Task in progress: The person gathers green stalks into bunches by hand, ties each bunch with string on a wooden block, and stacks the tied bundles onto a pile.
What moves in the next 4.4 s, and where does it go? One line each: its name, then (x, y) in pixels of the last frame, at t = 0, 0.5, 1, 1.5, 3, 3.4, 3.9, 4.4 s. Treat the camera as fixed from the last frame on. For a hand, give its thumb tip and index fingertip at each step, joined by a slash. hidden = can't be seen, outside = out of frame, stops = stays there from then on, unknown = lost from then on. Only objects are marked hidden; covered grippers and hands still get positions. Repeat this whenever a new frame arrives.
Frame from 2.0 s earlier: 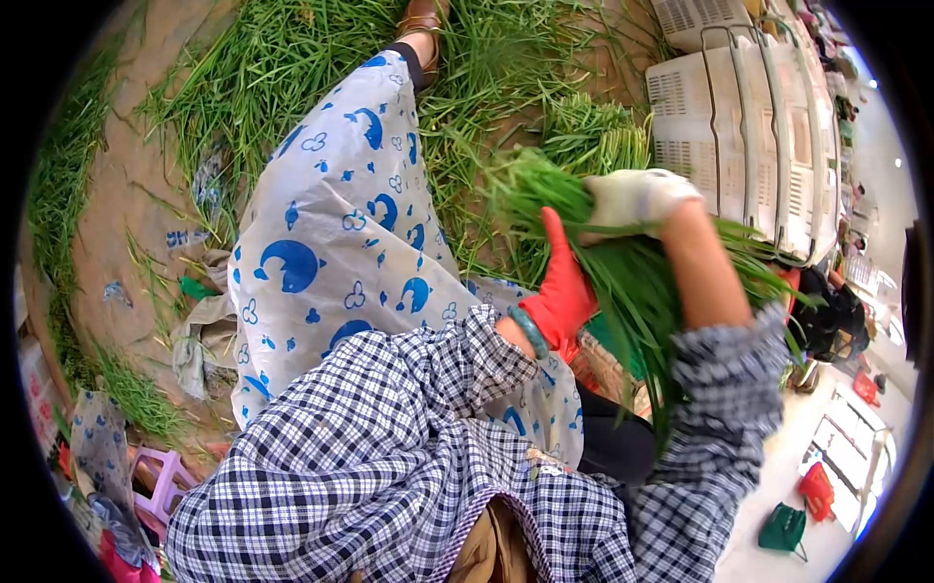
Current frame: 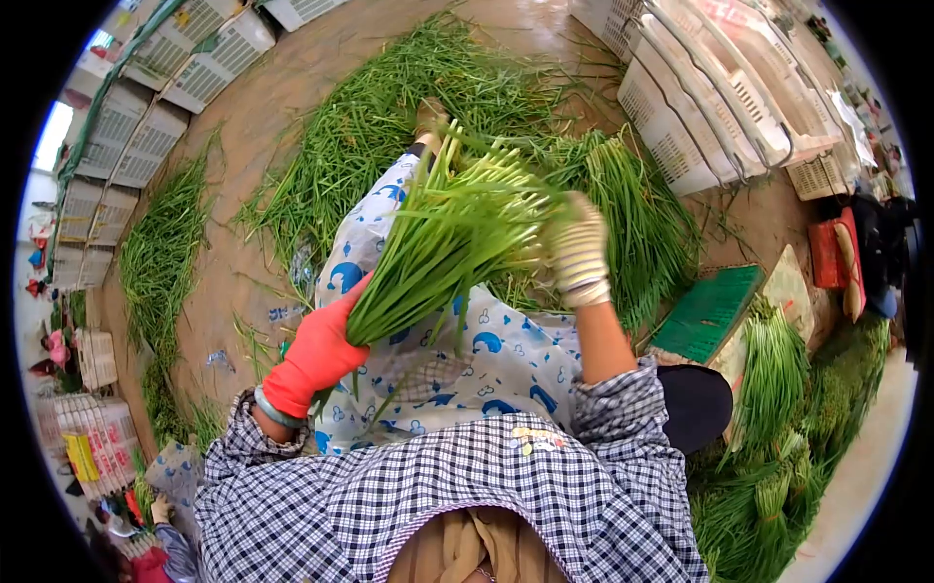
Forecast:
large bunch of green stalks: (445, 245) (418, 271) (406, 295) (402, 313) (439, 310) (453, 308) (446, 304) (449, 293)
left hand: (368, 340)/(376, 271) (347, 347)/(372, 282) (339, 328)/(379, 291) (346, 333)/(384, 310) (357, 335)/(381, 315) (354, 340)/(378, 316) (363, 341)/(368, 309) (357, 336)/(362, 297)
right hand: (565, 205)/(557, 203) (478, 233)/(484, 220) (679, 226)/(663, 213) (473, 268)/(473, 250) (511, 268)/(488, 235) (560, 226)/(522, 188) (608, 159)/(596, 169) (517, 264)/(507, 245)

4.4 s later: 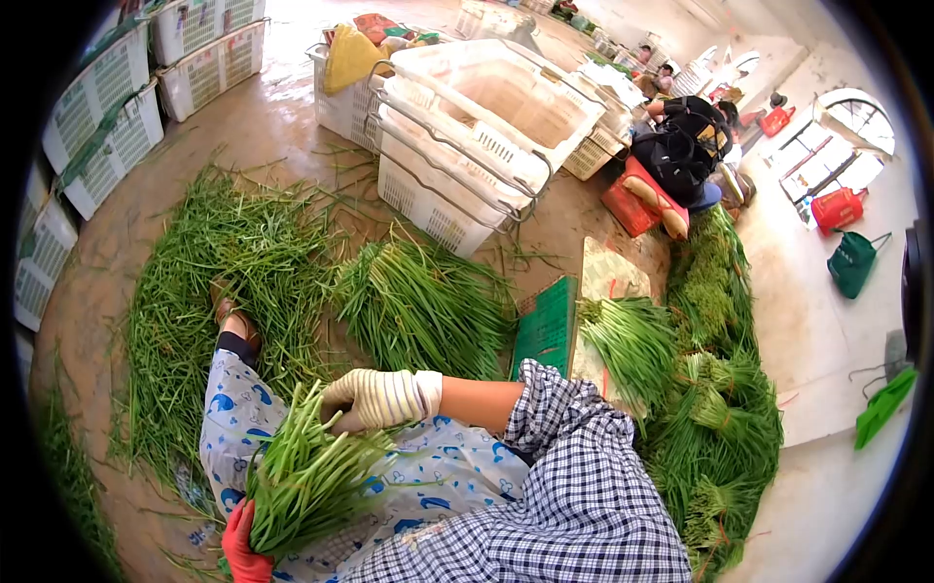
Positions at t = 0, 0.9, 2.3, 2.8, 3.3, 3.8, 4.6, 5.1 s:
large bunch of green stalks: (306, 474) (304, 477) (320, 489) (318, 477) (318, 477) (321, 497) (314, 484) (295, 479)
left hand: (266, 535)/(248, 504) (333, 563)/(315, 537) (336, 566)/(317, 534) (335, 568)/(314, 533) (335, 564)/(313, 530) (332, 565)/(310, 528) (336, 571)/(309, 529) (319, 575)/(319, 543)
right hand: (338, 434)/(322, 422) (307, 415)/(289, 369) (289, 426)/(290, 404) (280, 410)/(290, 375) (262, 398)/(295, 365) (267, 465)/(239, 438) (251, 211)/(255, 217) (304, 369)/(298, 358)

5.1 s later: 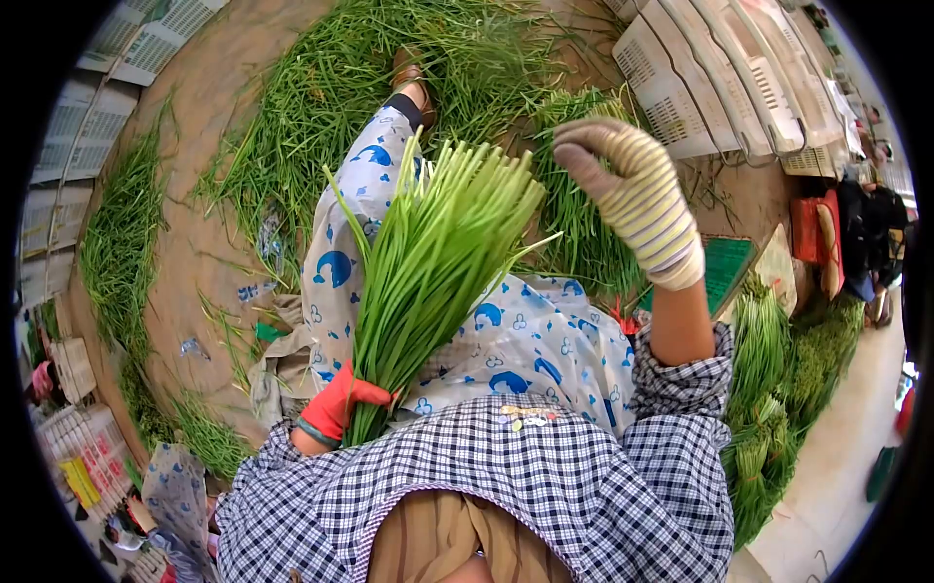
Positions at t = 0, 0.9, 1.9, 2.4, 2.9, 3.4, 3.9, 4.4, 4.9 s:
large bunch of green stalks: (426, 277) (401, 273) (394, 272) (403, 262) (400, 264) stops
left hand: (388, 399)/(406, 360) (356, 398)/(411, 349) (357, 398)/(424, 356) (360, 399)/(424, 354) (357, 397)/(419, 358) (357, 397)/(420, 364) (363, 401)/(424, 363) (361, 398)/(416, 360) (368, 403)/(415, 358)
right hand: (563, 157)/(556, 143) (551, 177)/(540, 164) (432, 197)/(415, 150) (448, 116)/(453, 86) (473, 82)/(477, 82) (442, 129)/(446, 124) (454, 144)/(446, 126) (545, 166)/(515, 175) (482, 404)/(470, 387)

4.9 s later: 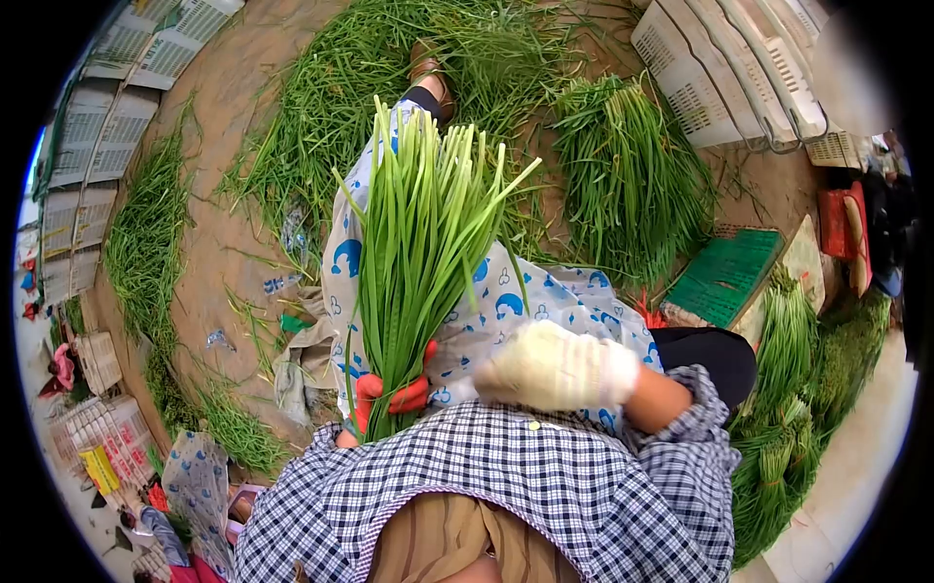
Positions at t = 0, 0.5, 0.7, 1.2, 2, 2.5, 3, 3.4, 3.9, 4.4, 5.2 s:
large bunch of green stalks: (420, 259) (419, 261) (418, 262) (418, 257) (423, 286) (423, 292) (433, 289) (440, 296) (456, 295) (786, 177) (455, 352)
left hand: (382, 391)/(432, 347) (380, 389)/(431, 341) (380, 389)/(433, 345) (383, 383)/(430, 338) (361, 381)/(369, 326) (451, 205)/(435, 157) (500, 203)/(494, 170) (495, 206)/(493, 173) (503, 217)/(506, 176) unknown
right hand: (495, 394)/(483, 377) (464, 303)/(458, 289) (512, 405)/(508, 395) (493, 181)/(501, 154) (499, 167)/(468, 163) (488, 175)/(479, 161) (524, 194)/(500, 159) (515, 192)/(506, 177) (516, 183)/(515, 174) (877, 168)/(886, 173) (532, 268)/(519, 231)

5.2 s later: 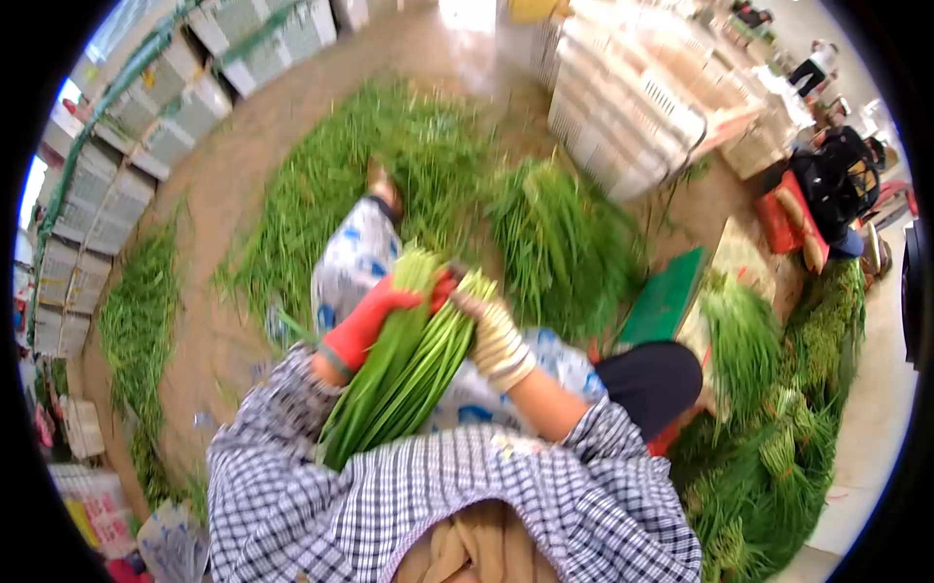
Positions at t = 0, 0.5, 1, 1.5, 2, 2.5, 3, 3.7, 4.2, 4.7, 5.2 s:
large bunch of green stalks: (406, 361) (426, 369) (444, 360) (446, 346) (482, 364) (426, 350) (420, 371) (684, 286) (678, 328) (678, 192) (838, 415)
small bunch of green stalks: hidden hidden hidden hidden hidden hidden hidden (368, 382) (471, 375) stops
left hand: (421, 299)/(436, 266) (416, 337)/(455, 340) (431, 319)/(478, 316) (422, 314)/(468, 308) (469, 362)/(483, 336) (438, 320)/(446, 294) (447, 296)/(453, 281) (440, 426)/(447, 385) (567, 358)/(576, 257) (682, 224)/(698, 159) (687, 301)/(725, 261)
right hand: (453, 290)/(444, 270) (511, 303)/(487, 266) (502, 332)/(515, 314) (514, 259)/(499, 206) (537, 326)/(525, 292) (480, 265)/(474, 250) (494, 274)/(487, 267) (806, 244)/(803, 238) (695, 252)/(708, 215) (669, 177)/(696, 141) (866, 421)/(885, 416)

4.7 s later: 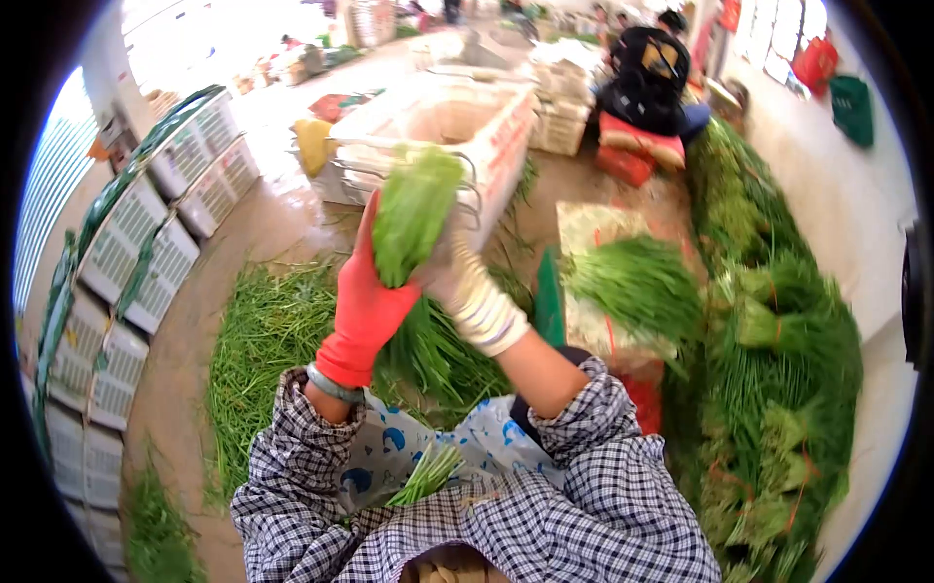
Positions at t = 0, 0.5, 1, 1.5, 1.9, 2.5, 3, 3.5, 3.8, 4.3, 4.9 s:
large bunch of green stalks: (416, 248) (761, 267) (643, 296) (662, 293) (665, 293) (657, 280) (647, 287) (650, 288) (651, 290) (651, 308) (626, 318)
left hand: (431, 272)/(401, 211) (539, 310)/(546, 249) (624, 251)/(604, 251) (617, 304)/(621, 268) (607, 307)/(616, 256) (602, 306)/(616, 250) (604, 304)/(611, 252) (604, 302)/(612, 250) (602, 302)/(612, 250) (602, 305)/(619, 256) (596, 301)/(615, 257)
right hand: (399, 244)/(421, 186) (798, 236)/(818, 205) (620, 301)/(617, 290) (620, 287)/(625, 260) (624, 290)/(625, 260) (623, 294)/(621, 263) (600, 335)/(593, 308) (580, 330)/(581, 312) (581, 331)/(583, 316) (710, 346)/(713, 338) (620, 513)/(627, 506)

